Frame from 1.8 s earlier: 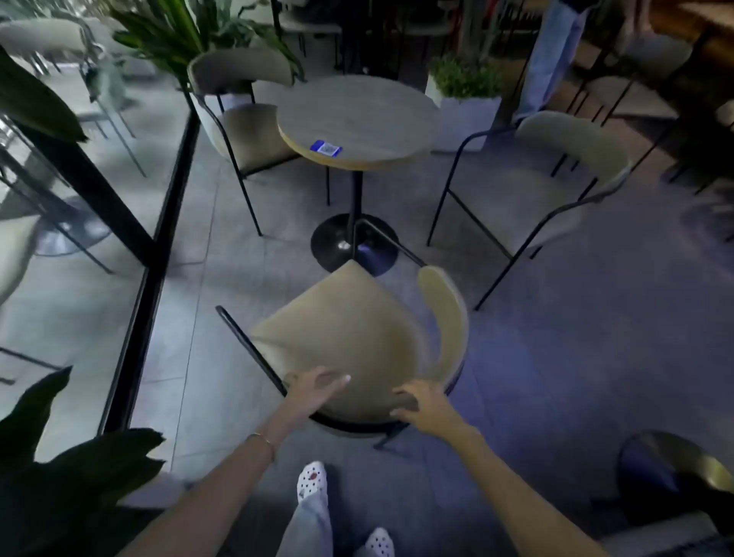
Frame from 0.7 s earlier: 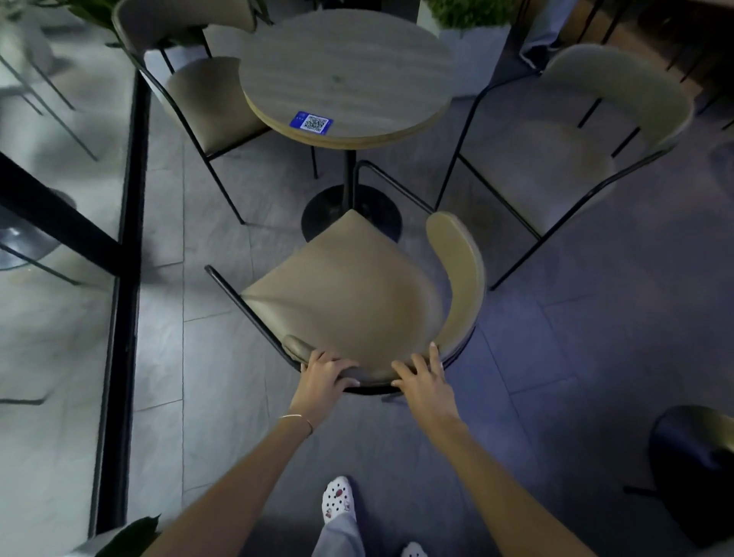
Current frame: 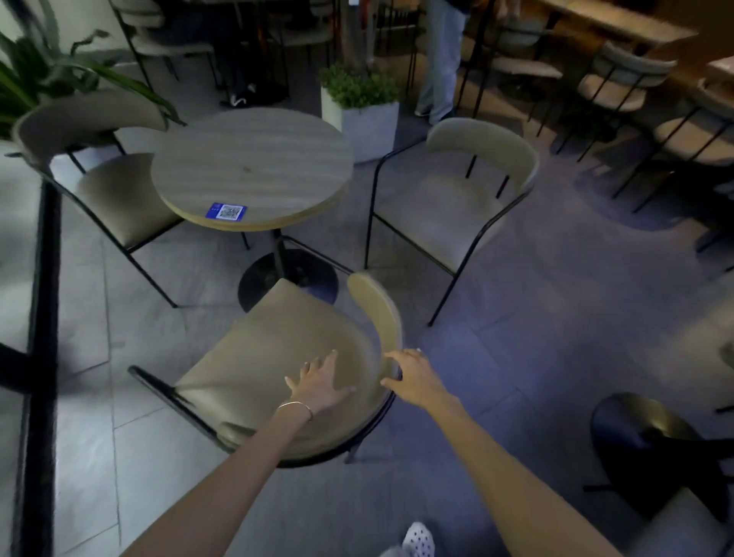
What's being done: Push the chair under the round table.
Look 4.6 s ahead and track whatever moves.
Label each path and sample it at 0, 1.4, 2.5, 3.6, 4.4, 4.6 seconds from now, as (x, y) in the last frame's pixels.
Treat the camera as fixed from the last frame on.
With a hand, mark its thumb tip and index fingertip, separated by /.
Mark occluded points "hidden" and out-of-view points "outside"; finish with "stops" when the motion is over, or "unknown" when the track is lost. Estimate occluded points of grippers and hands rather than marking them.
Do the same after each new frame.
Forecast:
beige armchair with black frame: (450, 201) (450, 201) (450, 201) (447, 211) (403, 220) (402, 221)
left hand: (355, 387)/(332, 349) (548, 173)/(526, 161) (534, 129)/(509, 131) (537, 157)/(521, 160) (495, 162)/(479, 165) (494, 163)/(480, 166)
right hand: (381, 379)/(386, 354) (563, 181)/(564, 176) (543, 126)/(529, 128) (531, 143)/(525, 151) (492, 155)/(484, 157) (491, 154)/(483, 158)

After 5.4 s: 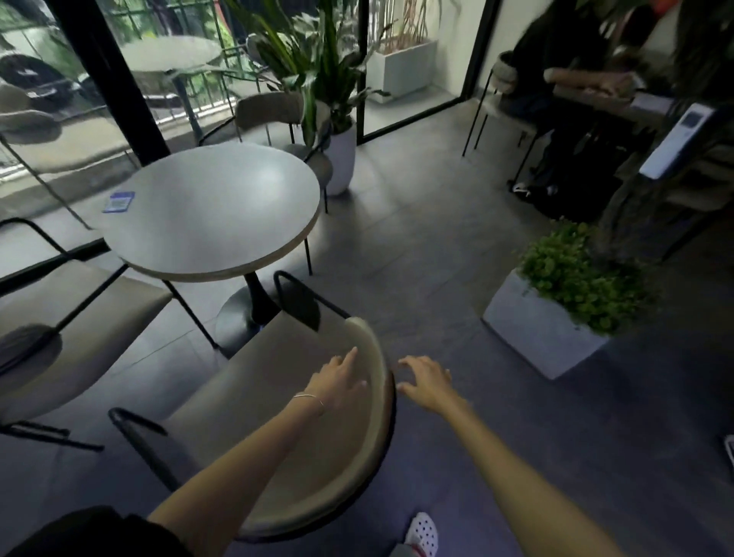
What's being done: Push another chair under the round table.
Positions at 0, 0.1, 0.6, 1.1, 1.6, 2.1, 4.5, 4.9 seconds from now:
left hand: (365, 382)/(355, 345) (386, 361)/(373, 328) (407, 274)/(388, 255) (404, 201)/(385, 190) (391, 151)/(373, 147) (355, 117)/(339, 118) (329, 135)/(321, 138) (332, 146)/(323, 149)
right hand: (398, 383)/(403, 362) (419, 356)/(421, 338) (433, 267)/(428, 255) (420, 191)/(414, 185) (408, 139)/(403, 138) (373, 108)/(368, 109) unknown

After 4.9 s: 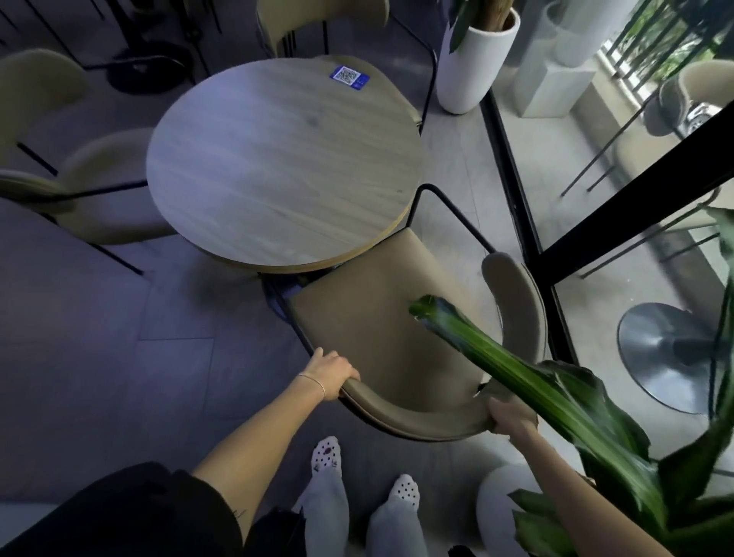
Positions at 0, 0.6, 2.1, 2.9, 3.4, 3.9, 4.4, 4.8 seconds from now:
beige armchair with black frame: (407, 333) (392, 320) (402, 324) (316, 399) (279, 400) (271, 385) (282, 375) (282, 375)
left hand: (336, 380)/(359, 371) (324, 370)/(340, 350) (348, 374)/(304, 359) (209, 407)/(185, 365) (161, 397)/(150, 352) (155, 381)/(148, 340) (201, 352)/(179, 325) (371, 282)/(347, 257)

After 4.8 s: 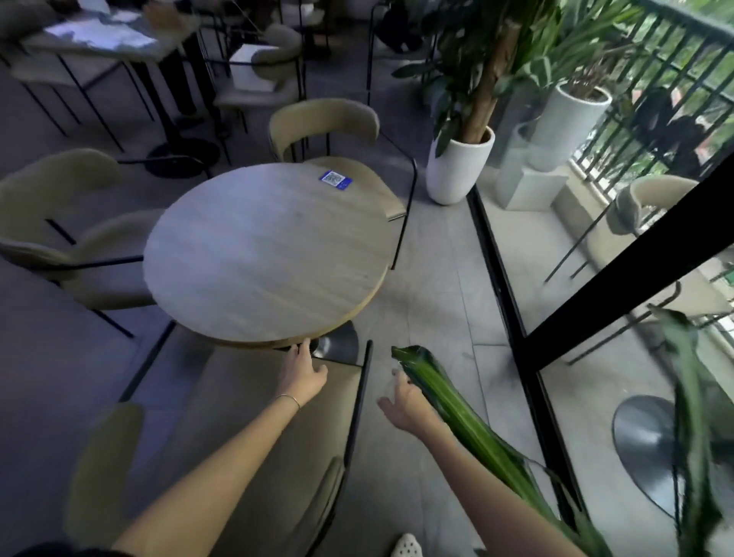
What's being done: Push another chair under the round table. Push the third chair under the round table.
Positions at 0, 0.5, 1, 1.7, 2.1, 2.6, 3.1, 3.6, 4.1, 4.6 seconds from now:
left hand: (323, 363)/(305, 337) (403, 272)/(382, 255) (422, 184)/(404, 174) (405, 128)/(386, 129) (390, 111)/(370, 111) (373, 104)/(359, 112) (352, 111)/(343, 124) (369, 128)/(370, 143) (374, 125)/(389, 134) (374, 128)/(392, 135)
right hand: (378, 394)/(399, 368) (438, 295)/(442, 288) (447, 189)/(445, 189) (430, 116)/(425, 121) (412, 95)/(407, 102) (379, 87)/(379, 94) (343, 82)/(344, 87) (309, 101)/(296, 103) (290, 118)/(272, 120) (287, 112)/(278, 122)

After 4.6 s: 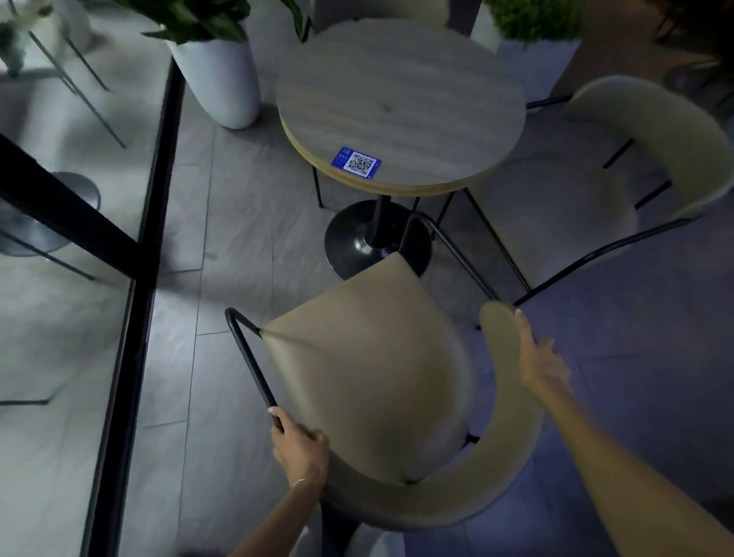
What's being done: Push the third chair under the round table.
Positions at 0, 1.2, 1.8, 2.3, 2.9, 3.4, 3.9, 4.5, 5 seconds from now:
beige armchair with black frame: (384, 385) (348, 320) (350, 321) (509, 245) stops
left hand: (315, 433)/(269, 408) (259, 289)/(249, 258) (291, 297)/(282, 264) (481, 292)/(461, 253) (646, 233)/(622, 199) (722, 171)/(698, 145) (722, 153)/(688, 136) (683, 147)/(648, 147) (694, 188)/(674, 208)
right hand: (513, 334)/(519, 317) (440, 347)/(483, 310) (439, 349)/(479, 312) (589, 316)/(614, 281) outside outside outside (731, 109)/(706, 106) (691, 103)/(669, 80)

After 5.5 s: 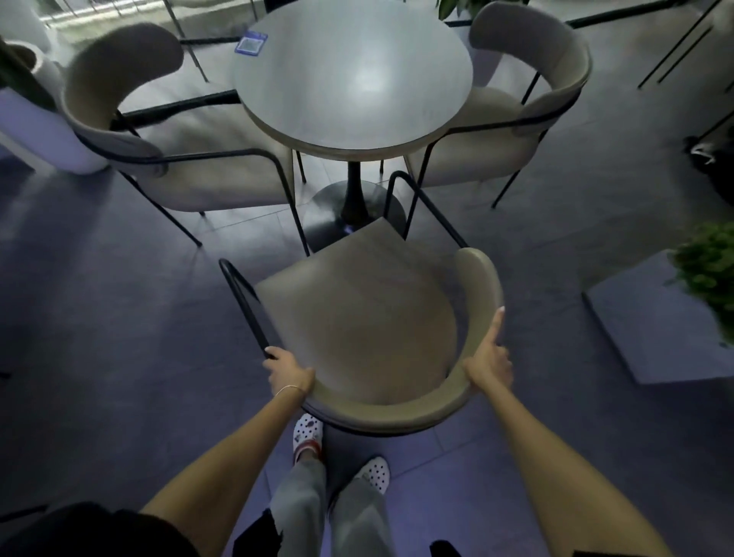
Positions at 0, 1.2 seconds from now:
beige armchair with black frame: (367, 322) (369, 275)
left hand: (311, 368)/(265, 349) (283, 266)/(262, 240)
right hand: (468, 363)/(507, 310) (421, 319)/(472, 292)

